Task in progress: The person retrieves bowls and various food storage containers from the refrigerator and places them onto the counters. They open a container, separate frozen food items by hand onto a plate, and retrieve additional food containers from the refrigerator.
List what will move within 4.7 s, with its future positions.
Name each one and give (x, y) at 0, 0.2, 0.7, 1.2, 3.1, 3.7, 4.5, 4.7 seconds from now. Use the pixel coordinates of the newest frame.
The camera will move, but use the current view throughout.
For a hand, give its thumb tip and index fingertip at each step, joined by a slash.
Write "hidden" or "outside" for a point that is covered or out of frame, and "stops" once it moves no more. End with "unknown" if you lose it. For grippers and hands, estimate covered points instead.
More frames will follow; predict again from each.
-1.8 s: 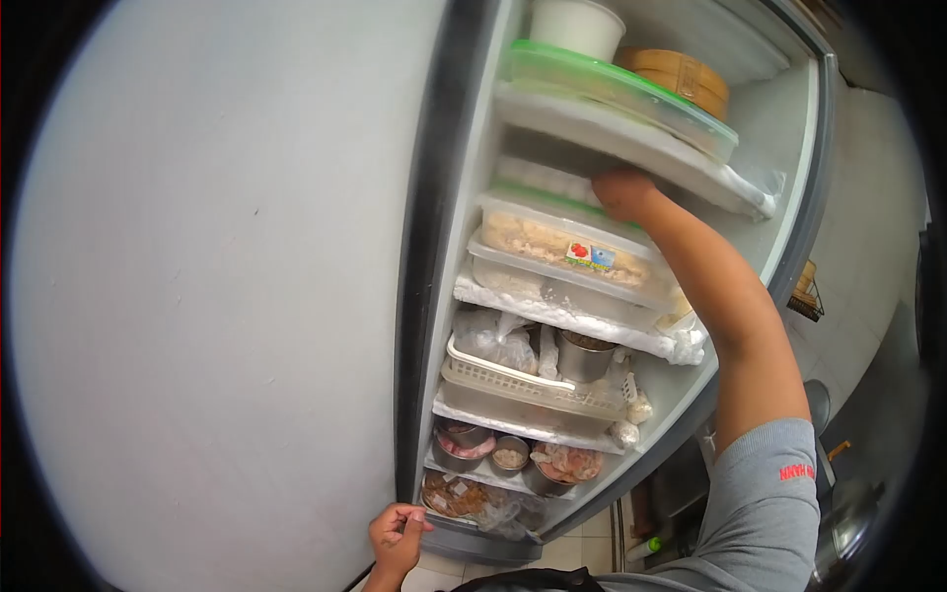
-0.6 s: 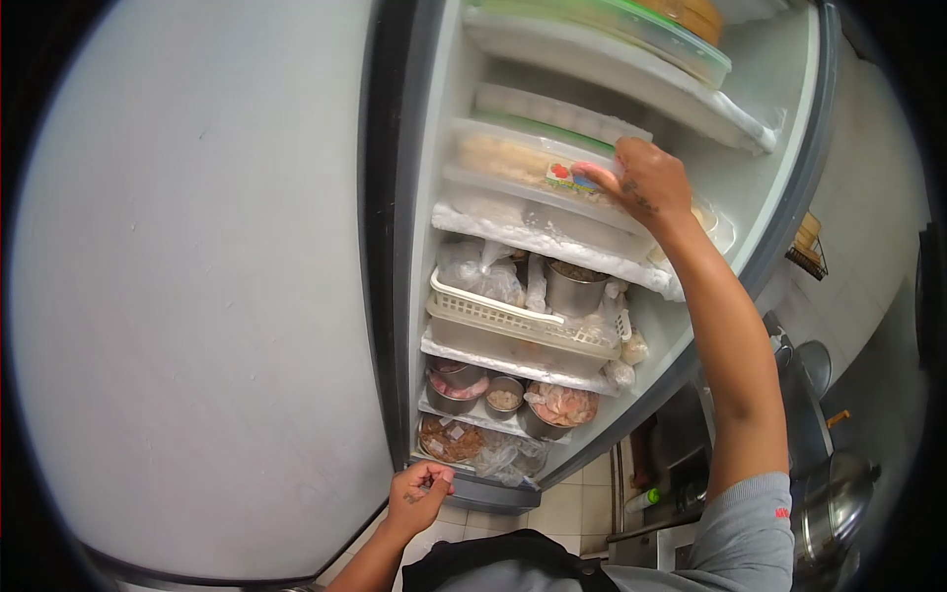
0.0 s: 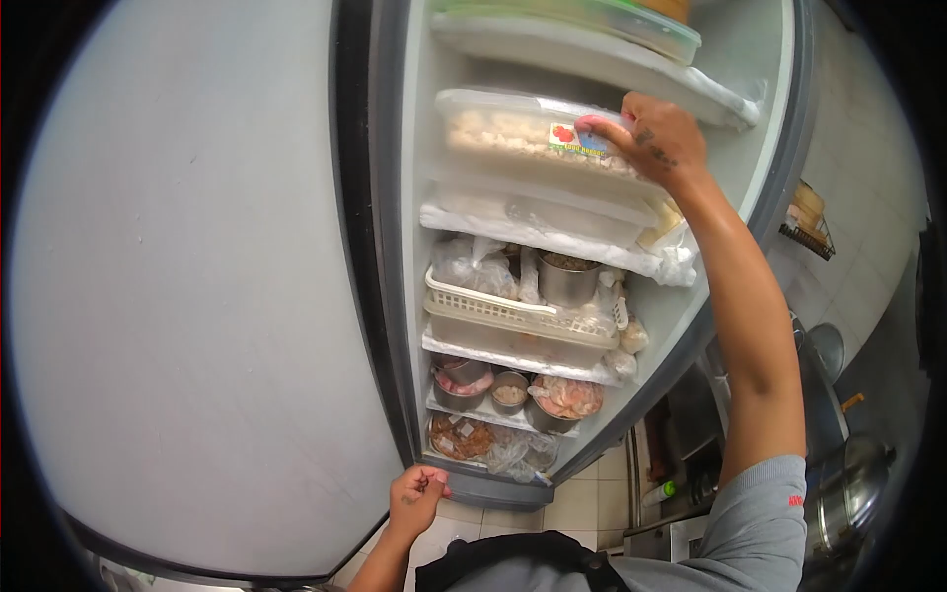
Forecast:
clear lidded container of dumplings with a sticker: (542, 141) (563, 137) (564, 408) (515, 465) outside stops
left hand: (440, 470)/(442, 472) (453, 460)/(456, 463) (410, 466)/(487, 417) (462, 550)/(468, 498) outside (345, 518)/(327, 506) (332, 500)/(318, 489) (333, 497)/(317, 486)
right hand: (581, 125)/(639, 128) (616, 123)/(672, 127) (657, 445)/(702, 394) (647, 450)/(662, 404) (563, 146)/(523, 134) (547, 156)/(519, 158) (543, 159)/(511, 156) (543, 160)/(511, 156)

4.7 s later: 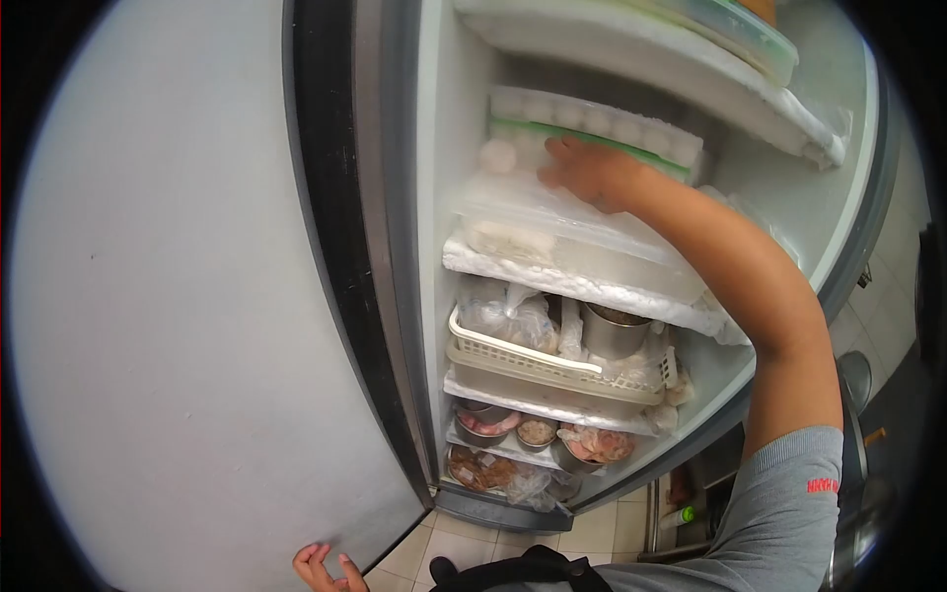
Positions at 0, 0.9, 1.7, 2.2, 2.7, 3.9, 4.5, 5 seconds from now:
clear lidded container with white food blocks: (574, 240) (574, 240) (574, 240) (574, 240) (574, 240) (612, 241) (631, 248) (630, 253)

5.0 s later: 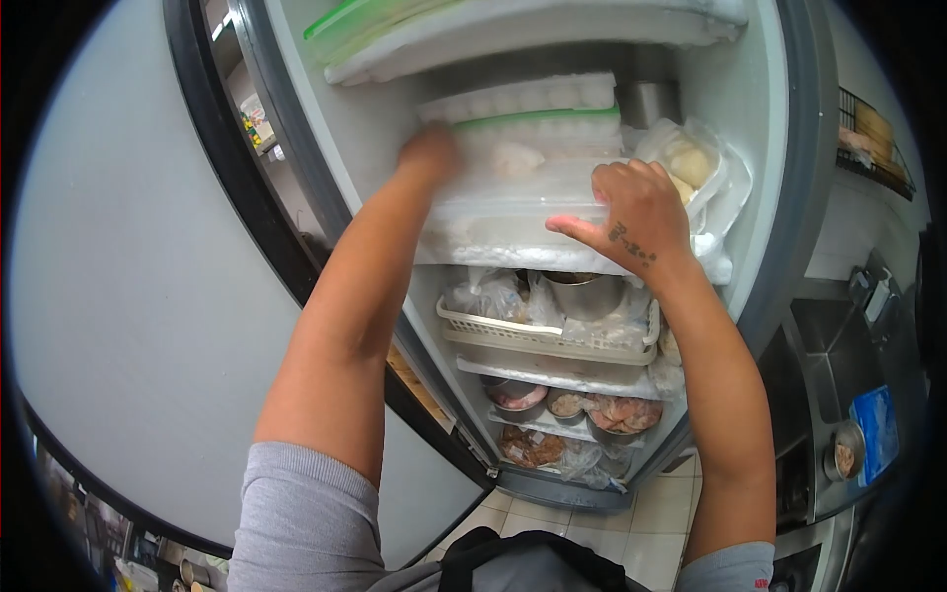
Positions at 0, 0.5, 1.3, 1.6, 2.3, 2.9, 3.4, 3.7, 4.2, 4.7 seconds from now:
clear lidded container with white food blocks: (525, 215) (518, 216) (504, 204) (498, 206) (515, 418) (526, 487) (505, 491) (490, 502) (418, 588) outside
round white frozen dumpling: (440, 161) (440, 161) (440, 161) (440, 161) (440, 161) (433, 167) (453, 158) (463, 183) (449, 510) outside
oblong pale frozen dumpling piece: (516, 158) (516, 158) (518, 156) (519, 157) (511, 318) (511, 438) (502, 445) (491, 453) (372, 561) outside
left hand: (456, 157)/(438, 132) (443, 181)/(425, 186) (413, 160)/(413, 189) (401, 169)/(402, 199) (343, 429)/(386, 413) (424, 529)/(435, 496) (413, 521)/(422, 488) (395, 528)/(405, 493) outside outside
right hand: (560, 221)/(613, 202) (552, 227)/(615, 202) (546, 216)/(611, 190) (539, 218)/(608, 194) (605, 508)/(682, 478) (428, 175)/(415, 158) (437, 166)/(430, 151) (413, 227)/(417, 198) (417, 552)/(404, 529) outside

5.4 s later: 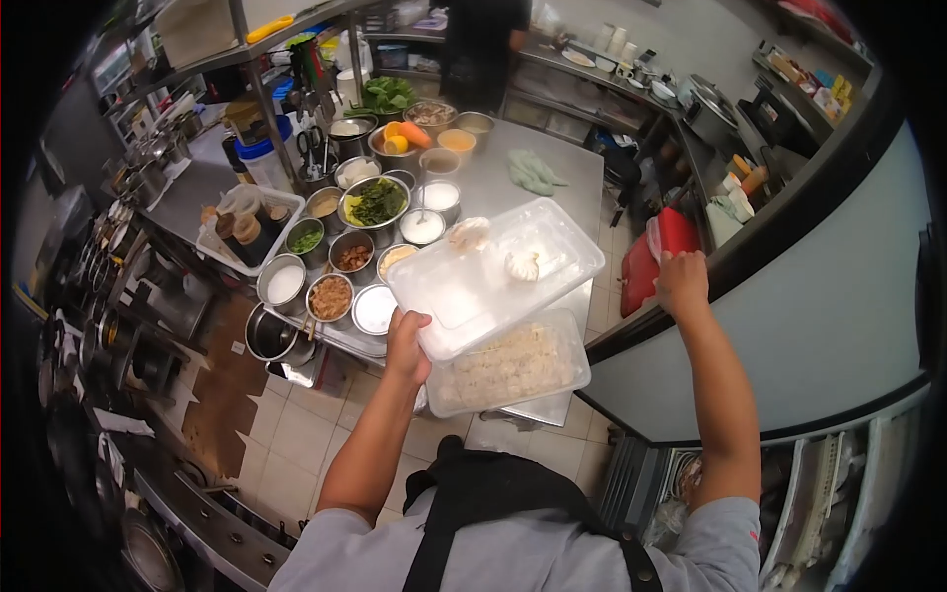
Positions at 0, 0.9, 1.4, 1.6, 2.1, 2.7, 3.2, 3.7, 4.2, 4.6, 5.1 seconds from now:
clear lidded container with white food blocks: (496, 277) (552, 249) (588, 237) (600, 230) (598, 230) (569, 209) (562, 215) (558, 212) (571, 203) stops
round white frozen dumpling: (522, 266) (583, 245) (624, 228) (634, 220) (627, 218) (589, 195) (577, 199) (575, 206) (588, 195) stops
oblong pale frozen dumpling piece: (469, 234) (543, 206) (584, 202) (596, 203) (594, 212) (563, 187) (556, 183) (558, 179) (573, 168) stops
grey refrigerator door: (799, 318) (746, 499) (726, 505) (754, 476) (754, 476) hidden hidden hidden hidden hidden hidden
left hand: (424, 315)/(430, 287) (497, 266)/(497, 249) (570, 265)/(558, 251) (592, 266)/(582, 250) (605, 264)/(588, 253) (567, 230)/(555, 220) (554, 224)/(539, 222) (539, 205)/(528, 203) (573, 184)/(567, 172) (567, 175)/(559, 160) (568, 170)/(566, 160)
right hand: (661, 276)/(670, 263) (594, 485)/(610, 484) (604, 543)/(611, 545) (629, 522)/(632, 525) (683, 455)/(680, 460) (688, 386)/(688, 394) (665, 290)/(664, 293) (649, 224)/(645, 228) (639, 218)/(637, 223) (631, 211)/(630, 216) (590, 163)/(582, 154)

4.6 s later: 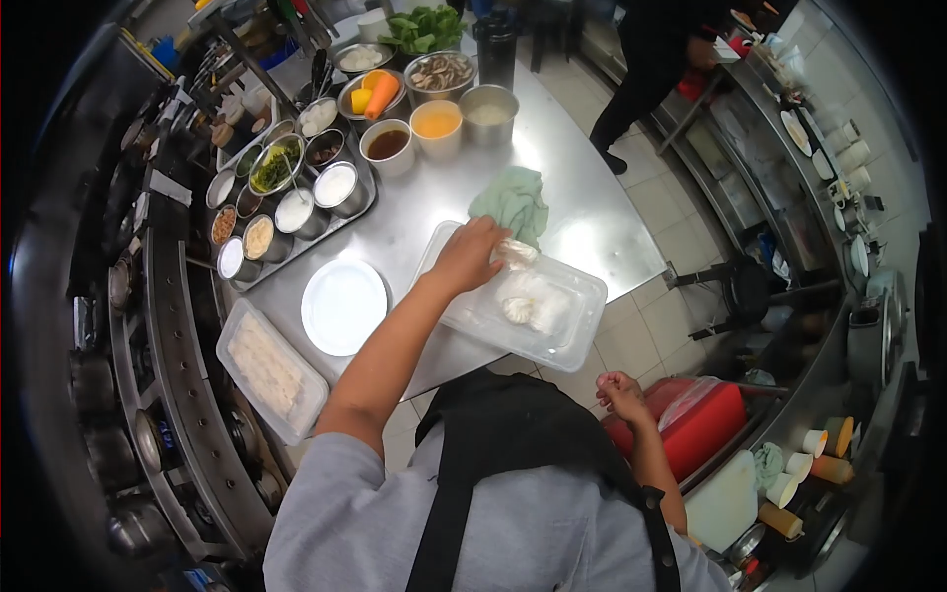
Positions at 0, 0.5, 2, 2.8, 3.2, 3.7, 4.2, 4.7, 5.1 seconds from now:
round white frozen dumpling: (518, 309) (518, 309) (519, 305) (544, 303) (535, 296) stops
oblong pale frozen dumpling piece: (516, 253) (512, 253) (444, 278) (455, 272) (328, 242) (494, 287) (507, 286) (452, 262) (451, 252)
left hand: (499, 260)/(507, 229) (496, 255)/(502, 239) (440, 253)/(442, 252) (447, 259)/(451, 242) (316, 238)/(321, 210) (465, 287)/(481, 261) (495, 296)/(495, 281) (444, 265)/(443, 260) (455, 259)/(450, 244)
right hand: (600, 375)/(601, 377) (546, 271)/(559, 246) (515, 317)/(519, 287) (534, 311)/(546, 287) (520, 312)/(534, 273) (499, 309)/(503, 273) (523, 297)/(511, 294) (579, 343)/(572, 330) (585, 356)/(583, 341)

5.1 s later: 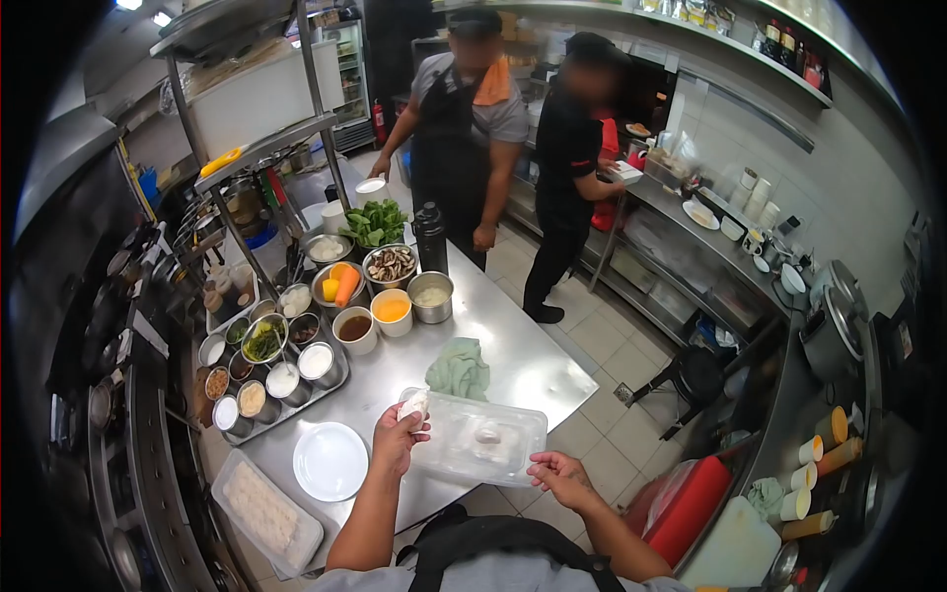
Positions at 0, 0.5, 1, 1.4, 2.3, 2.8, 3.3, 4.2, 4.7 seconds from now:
oblong pale frozen dumpling piece: (414, 406) (435, 421) (458, 375) (450, 372) (431, 388) (435, 388) (435, 387) (435, 404) (433, 401)
left hand: (418, 410)/(413, 401) (428, 423)/(429, 409) (451, 378)/(457, 363) (453, 372)/(441, 374) (421, 390)/(414, 371) (425, 394)/(431, 372) (425, 393)/(430, 373) (420, 407)/(422, 404) (430, 408)/(425, 392)
right hand: (533, 464)/(531, 456) (528, 461)/(530, 448) (537, 453)/(538, 444) (484, 400)/(490, 387) (443, 383)/(442, 386) (445, 387)/(456, 394) (448, 384)/(455, 392) (446, 393)/(447, 397) (443, 394)/(446, 394)

